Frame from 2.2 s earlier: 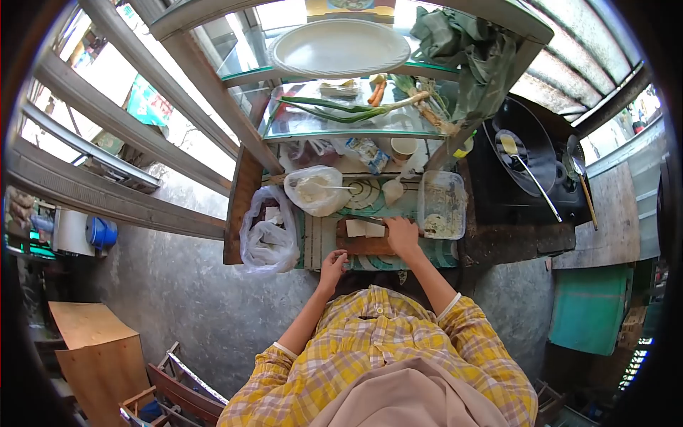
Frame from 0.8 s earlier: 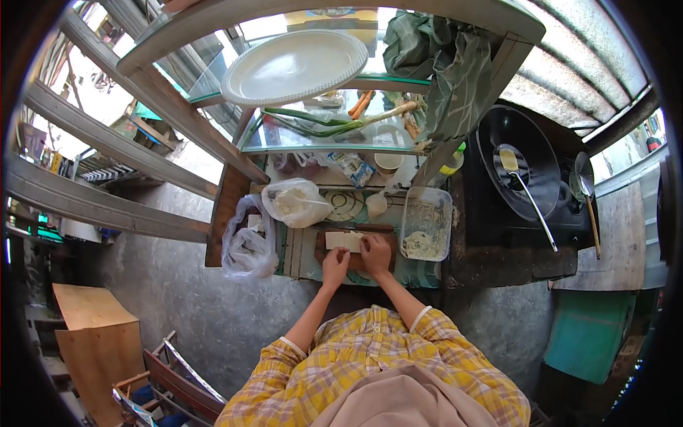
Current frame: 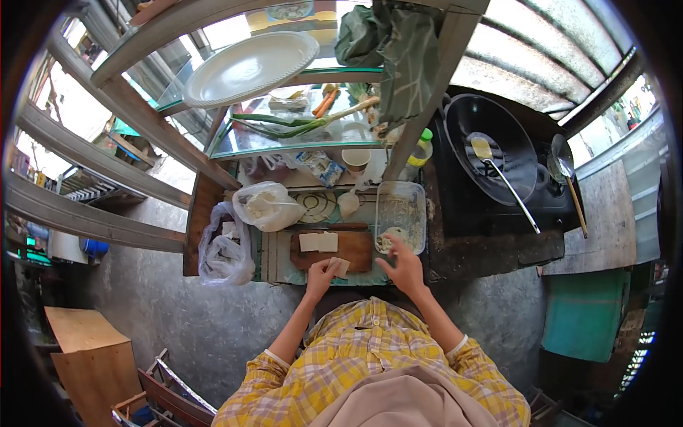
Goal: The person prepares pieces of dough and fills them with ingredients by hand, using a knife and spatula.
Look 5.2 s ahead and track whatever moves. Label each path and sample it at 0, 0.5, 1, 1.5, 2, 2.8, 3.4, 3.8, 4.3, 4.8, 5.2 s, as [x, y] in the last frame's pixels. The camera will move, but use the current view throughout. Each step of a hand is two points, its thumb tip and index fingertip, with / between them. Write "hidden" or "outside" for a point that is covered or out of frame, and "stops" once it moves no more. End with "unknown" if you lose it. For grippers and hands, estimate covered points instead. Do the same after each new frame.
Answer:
square dough wrapper: [338, 267] hidden hidden hidden hidden [369, 251] [373, 248] [377, 246] [381, 243] [396, 241] [392, 249]
small metal spoon: hidden [396, 236] [407, 229] [409, 232] [416, 234] [417, 233] [409, 233] [422, 238] [429, 235] [433, 246] [433, 254]
left hand: [340, 264]/[341, 264] [382, 271]/[380, 266] [381, 272]/[379, 268] [378, 279]/[374, 277] [378, 279]/[375, 276] [368, 249]/[371, 250] [379, 273]/[380, 266] [377, 270]/[378, 264] [369, 235]/[378, 237] [381, 234]/[395, 236] [378, 242]/[394, 243]
right hand: [379, 260]/[384, 242] [397, 235]/[400, 235] [406, 233]/[408, 234] [412, 230]/[409, 234] [430, 226]/[422, 234] [423, 231]/[419, 234] [412, 231]/[409, 235] [439, 233]/[430, 239] [455, 242]/[446, 241] [459, 251]/[454, 254] [457, 257]/[454, 262]

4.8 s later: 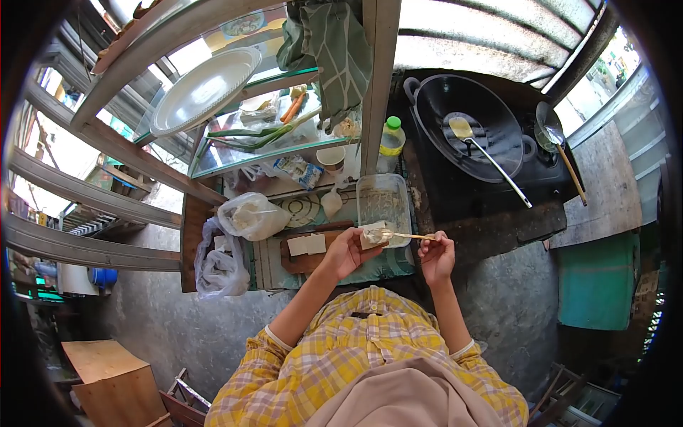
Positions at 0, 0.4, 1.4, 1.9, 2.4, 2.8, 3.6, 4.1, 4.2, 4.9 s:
square dough wrapper: [374, 235] [371, 243] [342, 245] [372, 255] [380, 261] [382, 252] [380, 252] [378, 257] [378, 257] [373, 261]
small metal spoon: [406, 235] [407, 243] [392, 237] [381, 233] stops
left hand: [358, 229]/[373, 230] [356, 237]/[373, 236] [329, 243]/[340, 242] [355, 251]/[371, 249] [369, 261]/[378, 260] [378, 264]/[378, 246] [369, 262]/[371, 244] [370, 263]/[371, 250] [369, 264]/[371, 252] [366, 266]/[366, 255]
right hand: [443, 237]/[438, 241] [442, 243]/[439, 249] [403, 254]/[399, 247] [380, 265]/[379, 247] [384, 265]/[380, 254] [390, 258]/[384, 252] [385, 258]/[387, 245] [381, 263]/[385, 253] [380, 263]/[384, 254] [375, 265]/[377, 256]

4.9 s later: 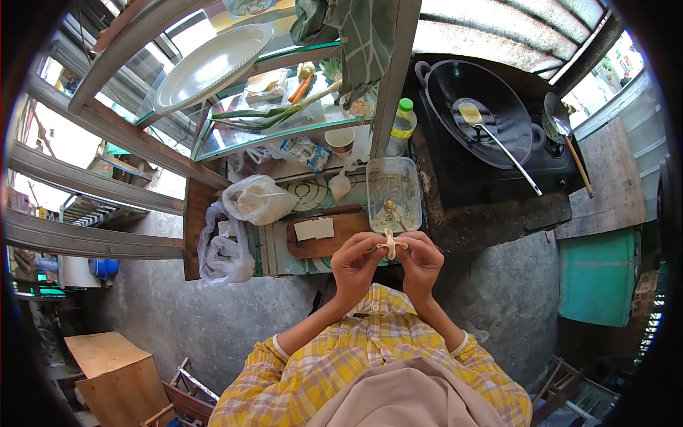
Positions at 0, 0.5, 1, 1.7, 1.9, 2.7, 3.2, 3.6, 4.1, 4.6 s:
square dough wrapper: [391, 244] [373, 240] [328, 215] [184, 76] [177, 83] [190, 88] [198, 88] stops
left hand: [383, 249]/[383, 238] [364, 246]/[364, 234] [316, 224]/[320, 212] [209, 174]/[206, 163] [190, 148]/[174, 129] [198, 131]/[176, 110] [199, 126]/[176, 103] [201, 128]/[174, 104] [251, 193]/[255, 200] [301, 243]/[296, 236]
right hand: [392, 249]/[395, 239] [376, 244]/[378, 233] [336, 220]/[335, 212] [192, 73]/[195, 65] [183, 78]/[184, 73] [195, 80]/[198, 76] [201, 77]/[200, 77] [203, 65]/[195, 67] [278, 174]/[268, 166] [324, 238]/[321, 214]

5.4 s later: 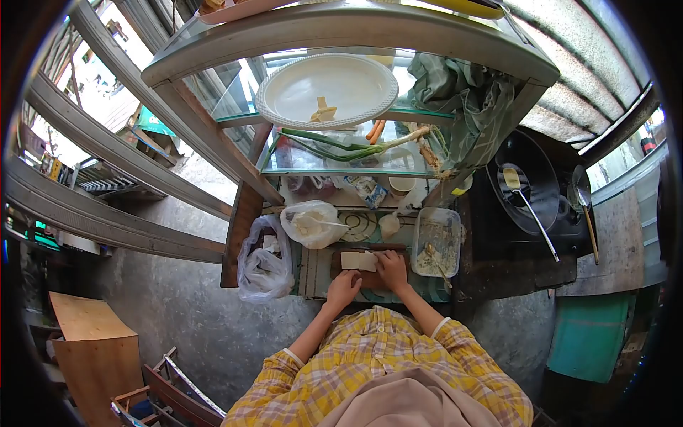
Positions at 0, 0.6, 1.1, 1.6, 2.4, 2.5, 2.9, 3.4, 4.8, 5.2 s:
square dough wrapper: [367, 262] [370, 266] [391, 268] [404, 264] [382, 274] [378, 273] [371, 270] [348, 279] [341, 266] [339, 269]
white plate: [327, 92] [327, 92] [327, 92] [327, 92] [327, 92] [327, 92] [327, 92] [327, 92] [297, 149] [323, 197]
green onion stalk: [363, 152] [363, 152] [363, 152] [363, 152] [363, 152] [363, 152] [363, 152] [361, 148] hidden [370, 125]
left hand: [360, 280]/[357, 274] [365, 268]/[364, 264] [382, 266]/[380, 268] [366, 260]/[364, 262] [378, 266]/[380, 270] [375, 266]/[377, 269] [366, 261]/[370, 265] [346, 267]/[353, 272] [341, 257]/[347, 261] [339, 259]/[344, 261]
right hand: [377, 265]/[376, 254] [379, 264]/[378, 257] [399, 270]/[399, 263] [406, 267]/[406, 268] [401, 276]/[401, 275] [409, 276]/[409, 274] [402, 241]/[400, 229] [369, 151]/[364, 138] [346, 172]/[337, 183] [366, 211]/[360, 222]

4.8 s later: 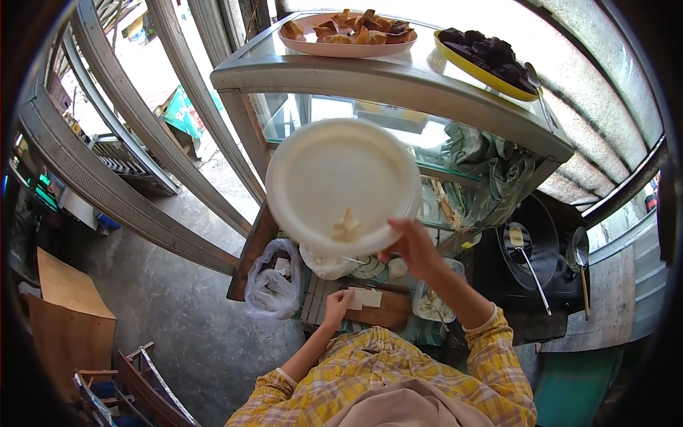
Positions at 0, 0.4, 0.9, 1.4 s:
white plate: [344, 187] [351, 234] [379, 202] [394, 196]
right hand: [390, 218]/[377, 225] [390, 252]/[382, 261] [397, 226]/[391, 237] [406, 218]/[398, 228]

